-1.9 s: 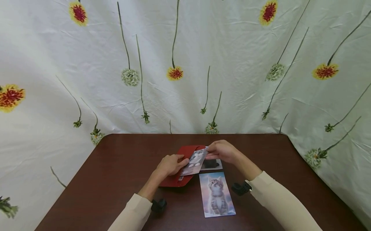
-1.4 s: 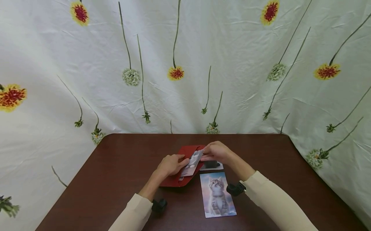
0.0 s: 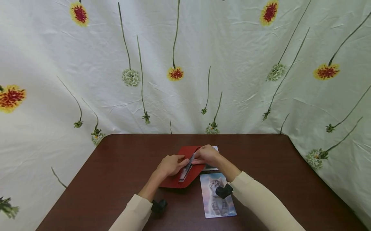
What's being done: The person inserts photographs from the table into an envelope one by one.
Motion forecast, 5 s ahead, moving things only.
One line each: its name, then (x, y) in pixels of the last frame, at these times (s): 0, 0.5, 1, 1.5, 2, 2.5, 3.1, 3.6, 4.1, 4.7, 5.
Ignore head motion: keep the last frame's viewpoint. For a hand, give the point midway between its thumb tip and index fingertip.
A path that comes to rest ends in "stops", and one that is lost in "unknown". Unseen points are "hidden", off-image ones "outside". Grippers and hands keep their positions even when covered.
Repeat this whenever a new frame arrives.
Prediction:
pastel tabby kitten photo: (217, 194) (217, 194) (217, 194) (217, 194) (217, 194) (217, 194) (217, 194) (217, 194) (217, 193) (219, 188) (221, 186)
right hand: (185, 156) (185, 156) (184, 156) (193, 151) (205, 153) (216, 164) (216, 171) (216, 174) (216, 172) (216, 168) (218, 165)

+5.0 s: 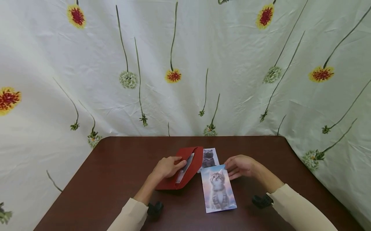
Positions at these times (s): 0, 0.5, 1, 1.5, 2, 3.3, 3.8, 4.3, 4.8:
pastel tabby kitten photo: (219, 188) (221, 175) (212, 164) (203, 165) (197, 166) (197, 166) (191, 167) (192, 165) (188, 167)
right hand: (216, 167) (221, 158) (217, 152) (209, 152) (203, 154) (202, 153) (195, 152) (196, 151) (190, 152)

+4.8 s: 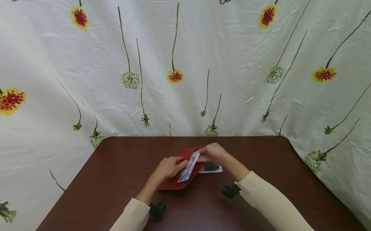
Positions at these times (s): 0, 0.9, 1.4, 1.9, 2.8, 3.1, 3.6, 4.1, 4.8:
right hand: (191, 152) (188, 154) (186, 155) (185, 156) (186, 156) (189, 155) (199, 146) (210, 143) (212, 146)

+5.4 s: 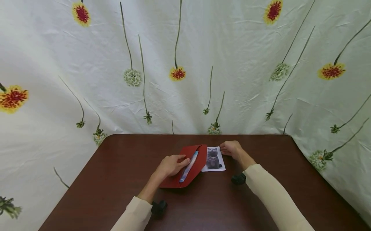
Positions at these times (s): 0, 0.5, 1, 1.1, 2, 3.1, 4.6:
dark grey cat photo: (213, 159) (212, 160) (211, 162) (211, 161) (212, 161) (216, 155) (201, 159)

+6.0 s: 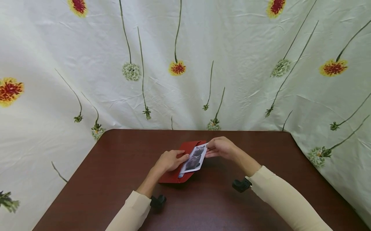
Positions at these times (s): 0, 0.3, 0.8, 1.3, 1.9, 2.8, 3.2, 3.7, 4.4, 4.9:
red envelope: (181, 164) (182, 164) (182, 163) (182, 164) (182, 164) (183, 164) (182, 164) (183, 164) (182, 163) (170, 158)
dark grey cat photo: (195, 158) (193, 157) (191, 159) (189, 160) (188, 162) (188, 162) (189, 163) (189, 163) (187, 161) (174, 156)
left hand: (179, 154) (180, 154) (179, 153) (180, 153) (179, 153) (179, 153) (179, 154) (179, 154) (178, 154) (165, 149)
right hand: (199, 146) (195, 146) (192, 148) (189, 150) (188, 150) (188, 149) (193, 147) (207, 147) (226, 153) (229, 155)

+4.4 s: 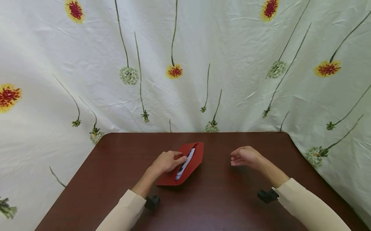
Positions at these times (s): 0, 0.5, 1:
red envelope: (180, 166) (168, 160) (174, 159)
dark grey cat photo: (185, 164) (172, 159) (178, 158)
left hand: (176, 156) (163, 152) (168, 151)

